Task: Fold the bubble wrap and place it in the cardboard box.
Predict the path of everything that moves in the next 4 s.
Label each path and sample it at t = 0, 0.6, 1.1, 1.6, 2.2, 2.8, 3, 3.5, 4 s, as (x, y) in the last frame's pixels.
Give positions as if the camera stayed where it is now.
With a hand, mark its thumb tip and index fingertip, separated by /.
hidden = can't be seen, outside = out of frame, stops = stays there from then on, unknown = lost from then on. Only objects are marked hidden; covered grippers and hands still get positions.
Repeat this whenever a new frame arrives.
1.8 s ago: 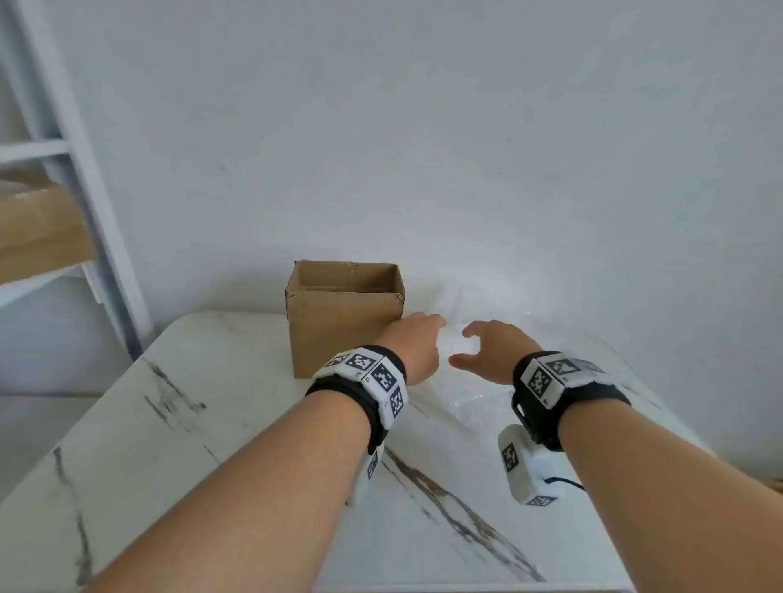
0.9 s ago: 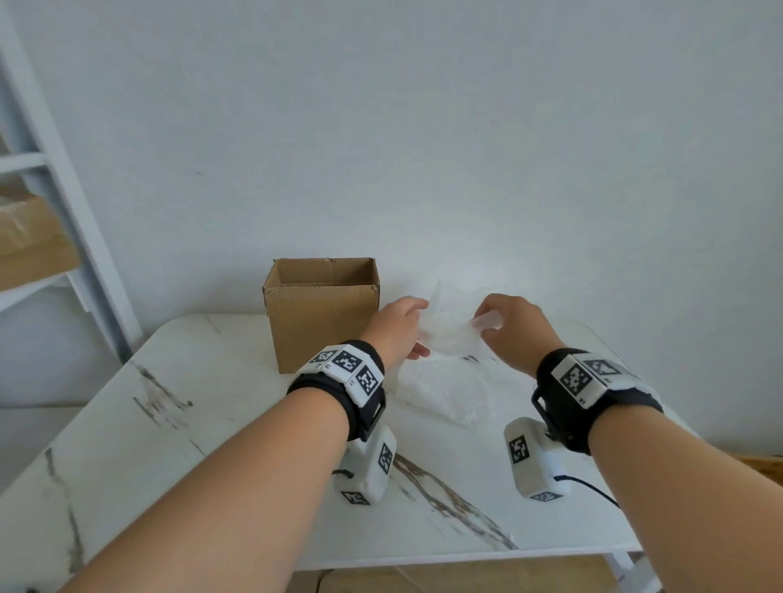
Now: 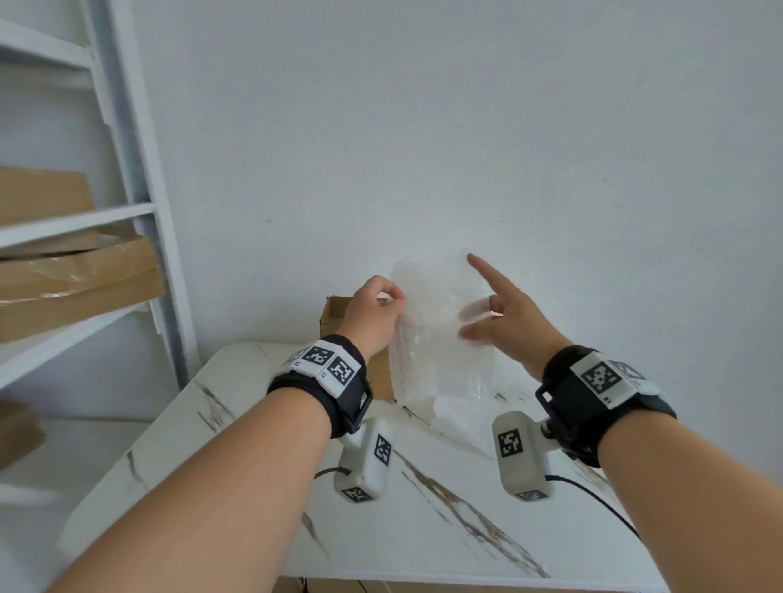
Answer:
open cardboard box: (355, 350) (355, 350) (355, 350) (355, 350) (372, 344) (367, 380) (371, 376) stops
bubble wrap sheet: (438, 328) (425, 337) (419, 323) (414, 315) (445, 308) (433, 301) (430, 300) (407, 333) (413, 363)
left hand: (397, 295)/(402, 295) (405, 328)/(401, 317) (402, 312)/(396, 315) (389, 310)/(399, 309) (376, 339)/(374, 332) (329, 337)/(314, 316) (329, 342)/(332, 338) (349, 325)/(351, 326) (350, 332)/(345, 344)
right hand: (462, 331)/(468, 252) (445, 324)/(446, 311) (425, 314)/(429, 313) (420, 324)/(430, 321) (449, 302)/(461, 301) (438, 290)/(453, 293) (434, 291)/(449, 292) (406, 326)/(424, 326) (428, 348)/(430, 359)

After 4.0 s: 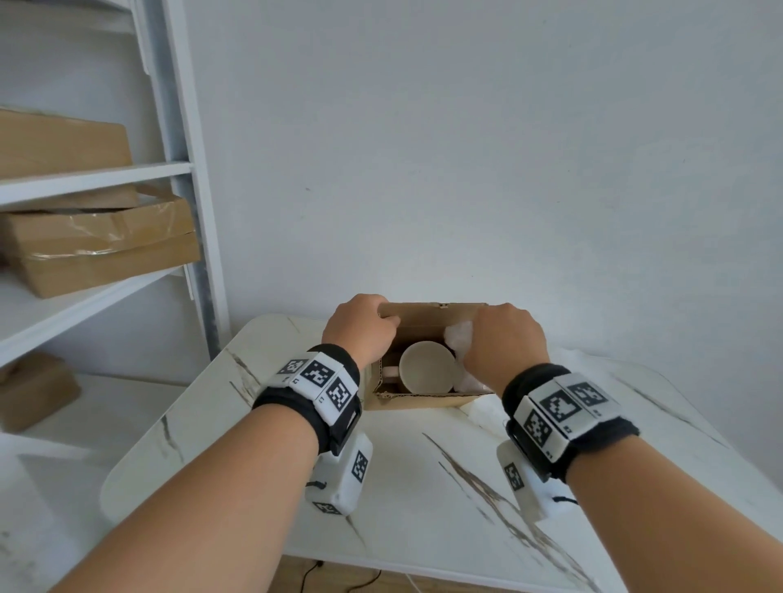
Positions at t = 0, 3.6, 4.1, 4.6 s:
left hand: (393, 312)/(387, 324) (386, 309)/(389, 310) (384, 306)/(383, 316) (379, 286)/(379, 286)
right hand: (479, 335)/(483, 348) (447, 366)/(445, 364) (459, 328)/(453, 336) (486, 314)/(461, 316)

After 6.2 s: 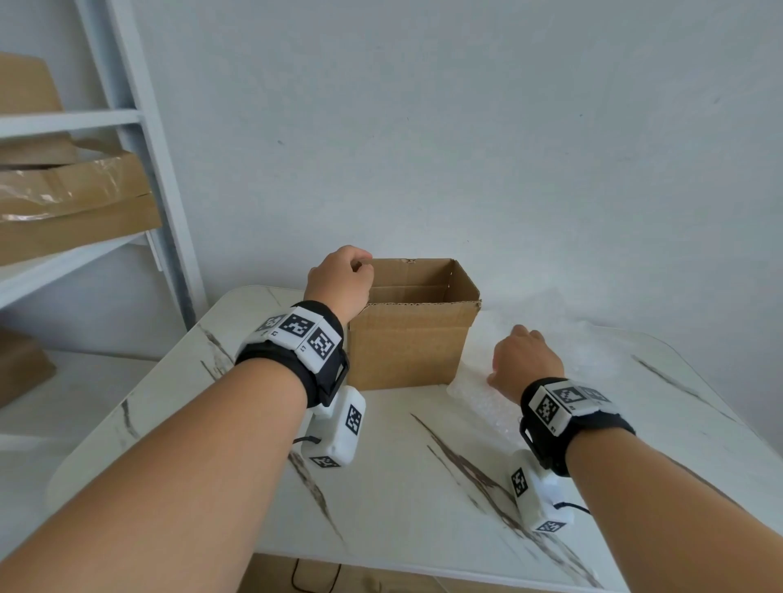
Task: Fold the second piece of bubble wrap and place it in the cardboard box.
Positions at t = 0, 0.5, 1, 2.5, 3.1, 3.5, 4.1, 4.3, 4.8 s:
open cardboard box: (410, 325) (410, 325) (417, 344) (417, 344) (417, 344) (417, 344) (417, 344) (417, 344) (412, 322)
bubble wrap sheet: (538, 328) (544, 339) (533, 290) (456, 268) (465, 253) (453, 241) (441, 254) (459, 234) (470, 237)
left hand: (363, 263)/(372, 255) (368, 263)/(373, 254) (370, 236)/(361, 232) (439, 264)/(431, 190) (447, 251)/(420, 254) (439, 231)/(413, 233) (430, 229)/(433, 231) (417, 208)/(415, 222) (367, 292)/(388, 273)
right hand: (499, 370)/(501, 366) (513, 372)/(501, 350) (573, 302)/(568, 320) (487, 271)/(490, 199) (482, 233)/(495, 222) (479, 222)/(463, 193) (450, 286)/(445, 241) (485, 259)/(474, 224) (489, 250)/(483, 225)

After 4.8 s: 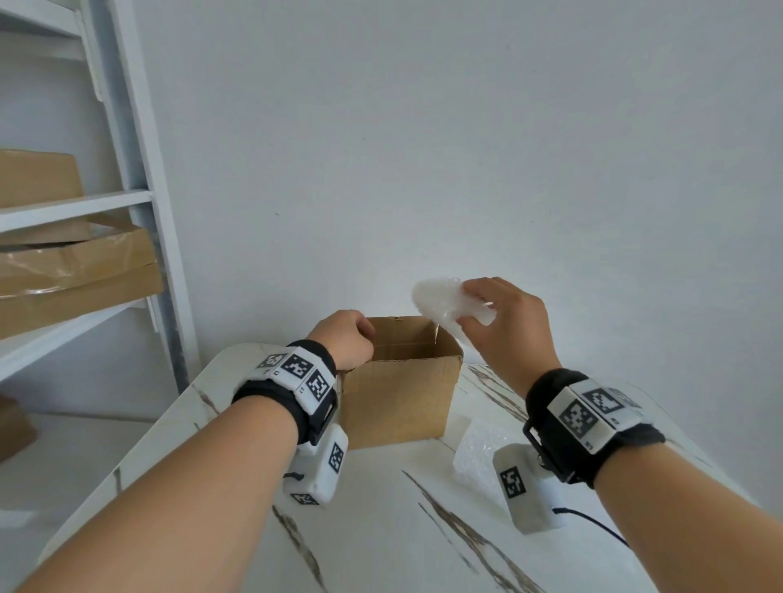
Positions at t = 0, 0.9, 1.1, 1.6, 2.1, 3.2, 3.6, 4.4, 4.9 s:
open cardboard box: (399, 383) (391, 402) (387, 398) (387, 397) (386, 394) (382, 393) (376, 391) stops
bubble wrap sheet: (448, 304) (398, 385) (378, 395) (372, 401) (376, 399) (364, 398) (360, 396) (360, 397) (370, 394)
left hand: (357, 352)/(376, 332) (352, 350)/(348, 364) (346, 349)/(342, 369) (351, 351)/(339, 370) (351, 348)/(347, 362) (349, 349)/(349, 359) (349, 347)/(348, 358) (349, 346)/(350, 353) (350, 346)/(351, 351)
right hand: (466, 313)/(460, 291) (402, 385)/(429, 386) (385, 390)/(400, 394) (379, 392)/(388, 395) (397, 410)/(350, 396) (364, 408)/(354, 422) (360, 410)/(373, 422) (349, 405)/(362, 384) (378, 398)/(367, 393)

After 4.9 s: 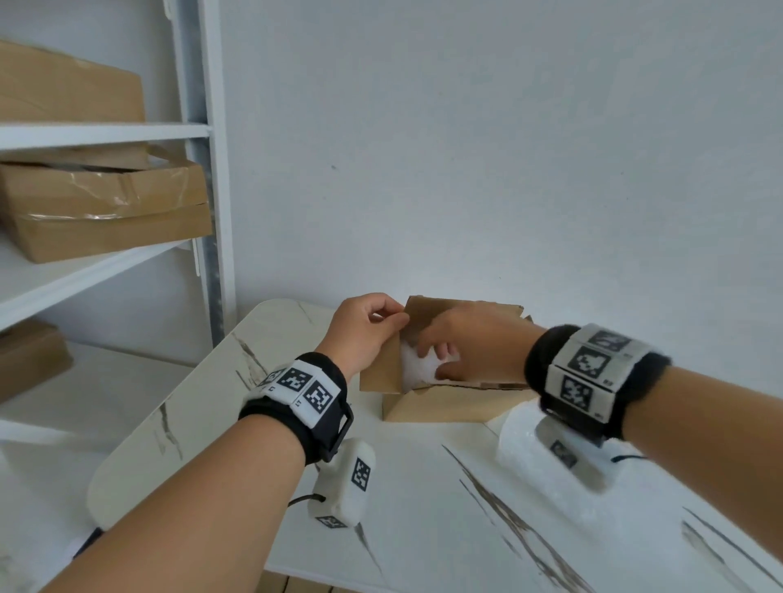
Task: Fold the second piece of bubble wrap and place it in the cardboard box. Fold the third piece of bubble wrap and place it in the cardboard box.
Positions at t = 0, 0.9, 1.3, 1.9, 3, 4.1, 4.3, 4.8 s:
open cardboard box: (450, 362) (457, 365) (462, 367) (460, 366) (465, 363) (531, 447) stops
bubble wrap sheet: (423, 366) (428, 378) (416, 375) (449, 353) stops
bubble wrap sheet: (526, 450) (526, 450) (526, 450) (526, 450) (526, 450) (598, 338) (566, 302) (543, 301)
left hand: (406, 313)/(408, 318) (414, 317)/(414, 322) (411, 318)/(413, 320) (400, 308)/(400, 305) (406, 297)/(400, 303) (548, 321)/(526, 318) (532, 288)/(496, 289) (475, 284)/(488, 282)
right hand: (434, 371)/(420, 363) (453, 379)/(403, 396) (427, 396)/(417, 398) (505, 333)/(483, 348) (508, 435)/(531, 407) (646, 247)/(636, 240) (601, 289)/(585, 285) (575, 310)/(544, 298)

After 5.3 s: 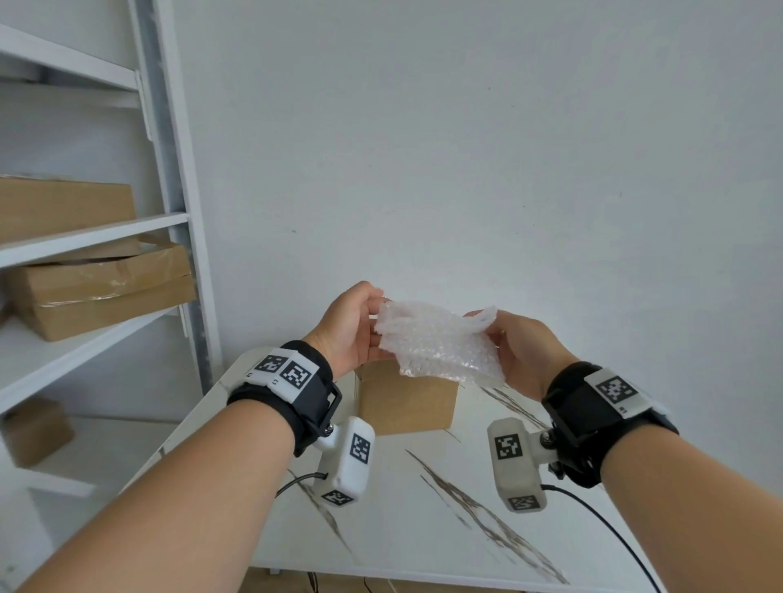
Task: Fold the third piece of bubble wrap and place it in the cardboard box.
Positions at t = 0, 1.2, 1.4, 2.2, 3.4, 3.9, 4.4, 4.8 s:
open cardboard box: (406, 396) (408, 384) (410, 383) (398, 378) (397, 377) (394, 374) (407, 411) (411, 386)
bubble wrap sheet: (438, 342) (430, 328) (424, 353) (397, 370) (398, 380) (396, 383) (406, 397) (409, 390)
left hand: (387, 298)/(402, 314) (381, 387)/(383, 337) (377, 394)/(386, 342) (382, 396)/(386, 336) (378, 401)/(388, 340) (373, 403)/(390, 340) (386, 375)/(376, 381) (390, 355)/(380, 371)
right hand: (486, 332)/(460, 331) (464, 297)/(448, 300) (453, 321)/(439, 328) (410, 375)/(403, 357) (422, 388)/(409, 372) (432, 402)/(436, 395) (425, 391)/(407, 374) (427, 402)/(406, 373)

